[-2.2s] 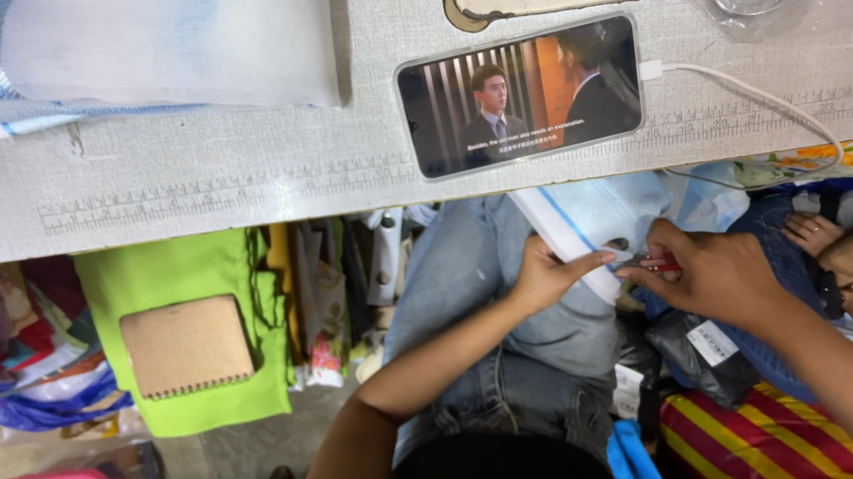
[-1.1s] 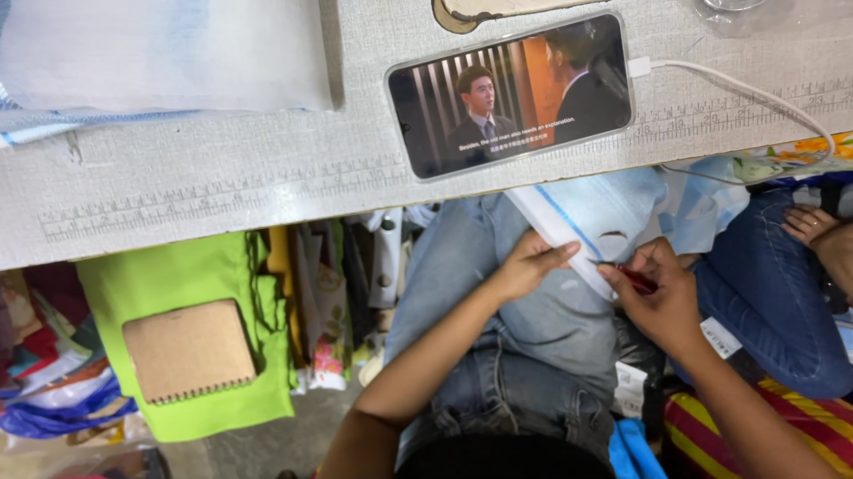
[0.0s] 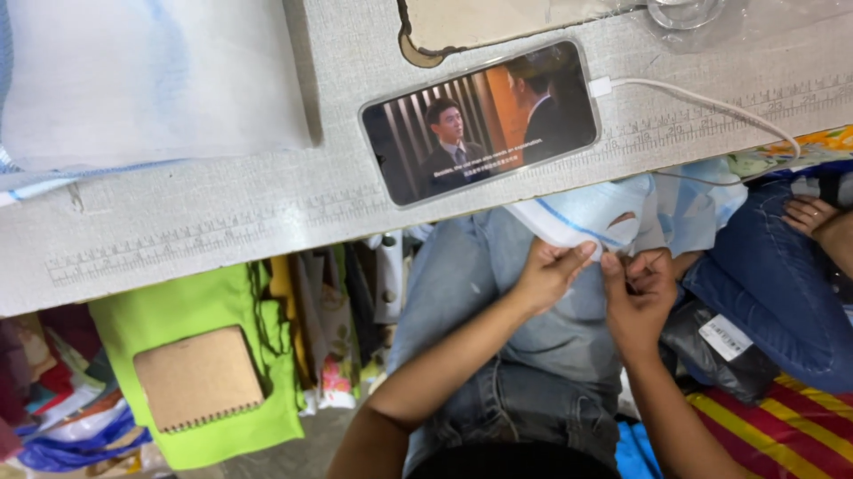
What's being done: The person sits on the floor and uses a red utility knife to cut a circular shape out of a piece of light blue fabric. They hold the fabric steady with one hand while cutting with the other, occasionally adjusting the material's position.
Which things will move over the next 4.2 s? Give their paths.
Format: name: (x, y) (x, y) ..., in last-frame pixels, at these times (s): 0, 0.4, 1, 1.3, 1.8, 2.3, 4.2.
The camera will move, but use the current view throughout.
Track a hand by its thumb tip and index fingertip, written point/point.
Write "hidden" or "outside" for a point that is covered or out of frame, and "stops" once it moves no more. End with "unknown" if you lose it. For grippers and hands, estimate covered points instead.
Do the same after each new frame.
red thread snips: (632, 273) (621, 278) (619, 275) (619, 274) (627, 268) (671, 251) (565, 350)
left hand: (598, 242)/(598, 213) (597, 242)/(599, 221) (596, 244)/(600, 232) (596, 243)/(601, 236) (597, 242)/(604, 240) (607, 257)/(603, 253) (565, 237)/(583, 237)
right hand: (613, 251)/(635, 275) (611, 249)/(620, 271) (610, 248)/(614, 268) (610, 248)/(613, 267) (662, 255)/(620, 282) (624, 242)/(673, 216) (418, 12)/outside

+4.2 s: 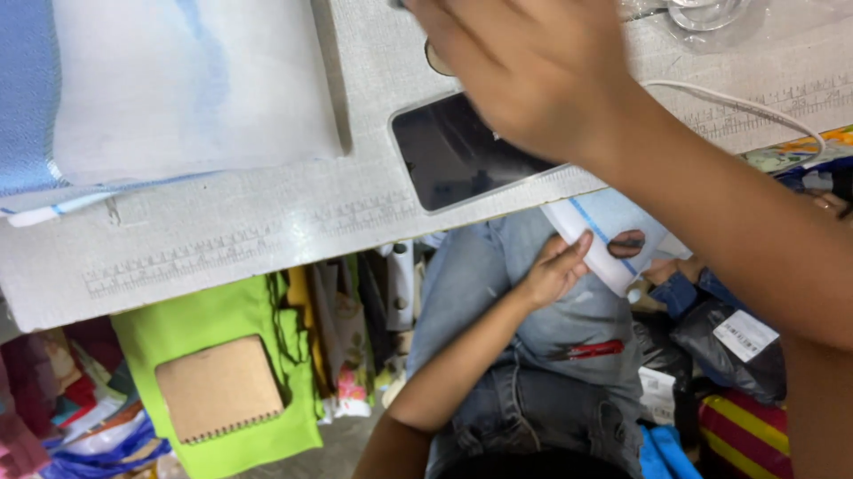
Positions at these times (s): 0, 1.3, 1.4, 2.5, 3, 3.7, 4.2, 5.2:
light blue and white curtain fabric: (610, 226) (629, 209) (628, 208) (639, 237) (595, 238) (621, 229) (622, 226) (613, 221)
red thread snips: (588, 350) (588, 350) (588, 350) (588, 350) (588, 350) (588, 350) (593, 347) (674, 262)
silver grommet ring: hidden (632, 234) (631, 233) (631, 199) hidden hidden hidden hidden
left hand: (585, 238)/(603, 238) (611, 234)/(607, 222) (610, 232)/(607, 222) (480, 236)/(464, 229) (522, 218)/(535, 220) (601, 225)/(602, 205) (634, 248)/(623, 247) (634, 240)/(621, 231)
right hand: (468, 20)/(448, 2) (625, 259)/(647, 247) (624, 255)/(648, 244) (655, 200)/(649, 202) (601, 221)/(609, 191) (680, 250)/(686, 258) (595, 353)/(595, 348) (674, 248)/(658, 235)

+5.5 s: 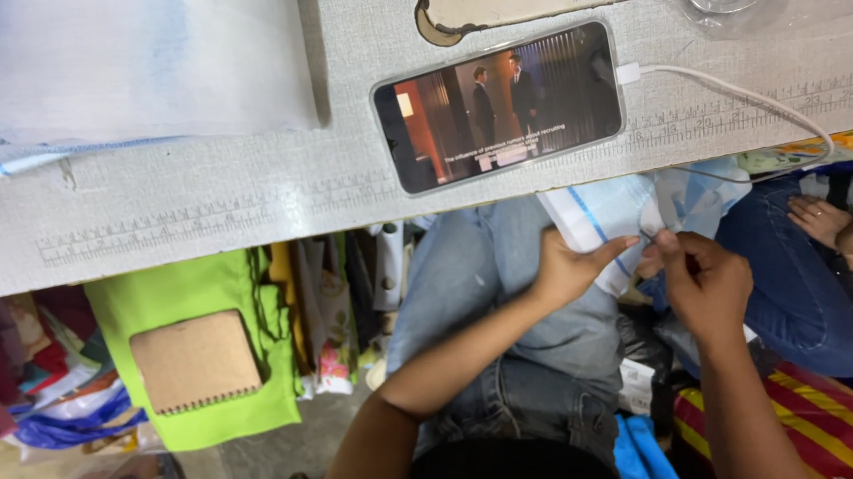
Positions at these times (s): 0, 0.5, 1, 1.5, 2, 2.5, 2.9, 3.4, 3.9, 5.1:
red thread snips: (662, 247) (673, 249) (685, 249) (670, 237) (652, 241) (637, 248) (633, 248) (656, 252) (669, 254) (671, 271)
left hand: (630, 240)/(616, 238) (630, 240)/(616, 236) (632, 246)/(613, 246) (627, 251)/(602, 259) (627, 256)/(610, 251) (632, 267)/(588, 270) (622, 265)/(590, 269) (619, 259)/(589, 266) (614, 256)/(605, 260) (602, 252)/(604, 250)
right hand: (663, 236)/(648, 250) (650, 230)/(642, 261) (646, 232)/(651, 247) (629, 242)/(661, 232) (624, 254)/(670, 244) (652, 256)/(674, 251) (645, 273)/(669, 255) (650, 267)/(675, 246) (652, 267)/(681, 249) (633, 271)/(667, 265)

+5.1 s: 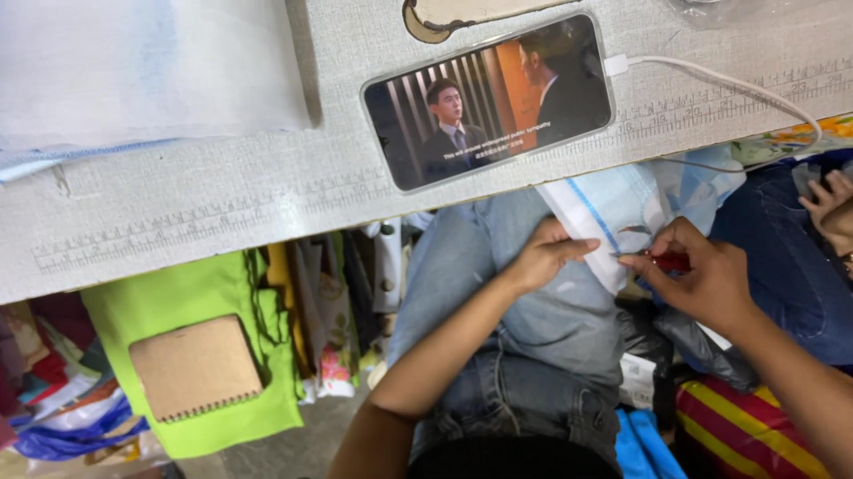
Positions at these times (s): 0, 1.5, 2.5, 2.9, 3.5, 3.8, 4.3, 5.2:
light blue and white curtain fabric: (608, 213) (608, 201) (615, 195) (612, 194) (621, 202) (591, 226) (577, 214) (607, 200)
red thread snips: (664, 261) (636, 259) (614, 255) (603, 256) (562, 335) (578, 329) stops
left hand: (596, 245)/(598, 243) (588, 233)/(591, 210) (596, 223)/(600, 224) (590, 216)/(596, 222) (592, 221)/(609, 211) (575, 209)/(593, 188) (576, 214)/(605, 206) (592, 225)/(603, 229)
right hand: (628, 262)/(661, 255) (616, 239)/(648, 260) (622, 225)/(623, 251) (637, 228)/(615, 252) (555, 333)/(577, 319) (546, 108)/(533, 112) unknown

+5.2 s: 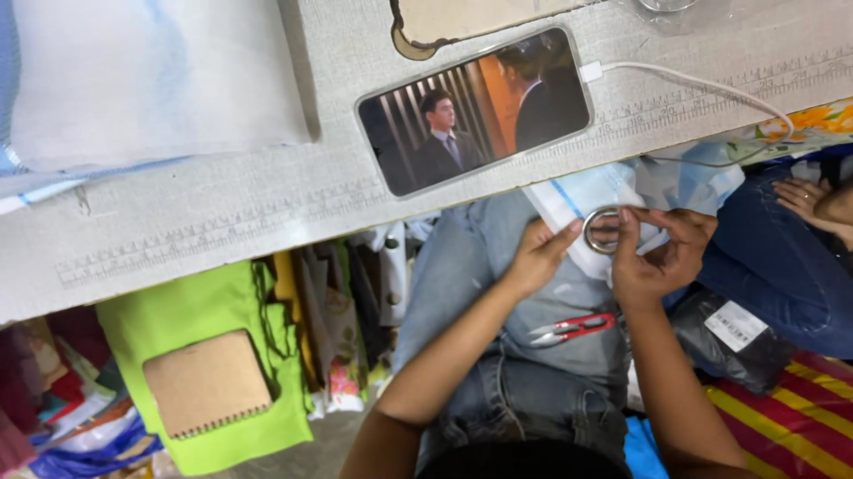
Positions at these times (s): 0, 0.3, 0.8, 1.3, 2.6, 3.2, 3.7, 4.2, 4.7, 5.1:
light blue and white curtain fabric: (593, 200) (593, 199) (599, 205) (587, 204) (602, 221) (608, 211) (597, 197) (597, 196) (599, 206) (593, 238)
red thread snips: (574, 329) (574, 329) (574, 329) (574, 329) (574, 329) (581, 311) (593, 239) (592, 240) (596, 274) (585, 321)
silver grommet ring: (606, 230) (605, 228) (610, 228) (584, 232) hidden hidden hidden hidden hidden hidden
left hand: (580, 225)/(592, 229) (597, 243)/(605, 223) (593, 227)/(600, 228) (595, 223)/(591, 217) (577, 230)/(545, 189) (554, 247)/(548, 208) (556, 227)/(555, 207) (545, 230)/(535, 223) (522, 226)/(544, 219) (585, 250)/(588, 256)
right hand: (633, 211)/(654, 219) (632, 207)/(656, 209) (620, 237)/(623, 223) (593, 229)/(614, 248) (620, 167)/(642, 172) (578, 305)/(574, 308) (573, 237)/(578, 212) (568, 227)/(573, 212) (579, 257)/(584, 257) (569, 310)/(572, 299)

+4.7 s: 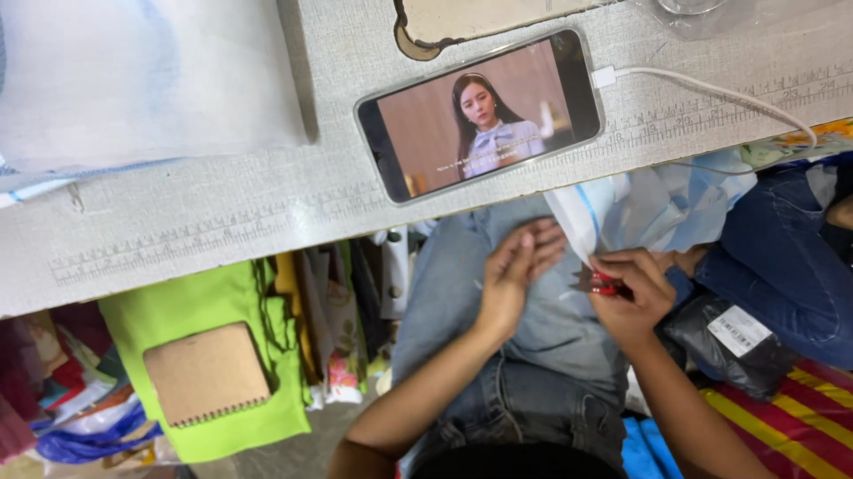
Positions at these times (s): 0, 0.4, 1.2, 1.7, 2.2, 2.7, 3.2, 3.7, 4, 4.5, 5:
light blue and white curtain fabric: (606, 213) (600, 245) (590, 252) (601, 222) (602, 223) (603, 224) (611, 223) (604, 228) (601, 229) (592, 239) (594, 238)
red thread snips: (601, 283) (588, 332) (693, 216) (650, 280) (645, 275) (659, 275) (668, 265) (633, 281) (624, 287) (608, 292) (619, 295)
left hand: (527, 233)/(549, 225) (591, 257)/(593, 262) (605, 300)/(600, 272) (613, 256)/(578, 271) (615, 258)/(582, 273) (617, 266)/(575, 280) (614, 290)/(584, 282) (593, 316)/(579, 296) (585, 322)/(573, 296) (576, 294)/(550, 292) (585, 286)/(568, 285)
right hand: (584, 266)/(589, 267) (572, 321)/(575, 309) (674, 216)/(671, 216) (637, 280)/(639, 259) (637, 256)/(625, 279) (630, 254)/(633, 285) (624, 264)/(654, 286) (593, 292)/(645, 297) (602, 310)/(630, 286) (591, 309)/(618, 286) (597, 308)/(631, 290)

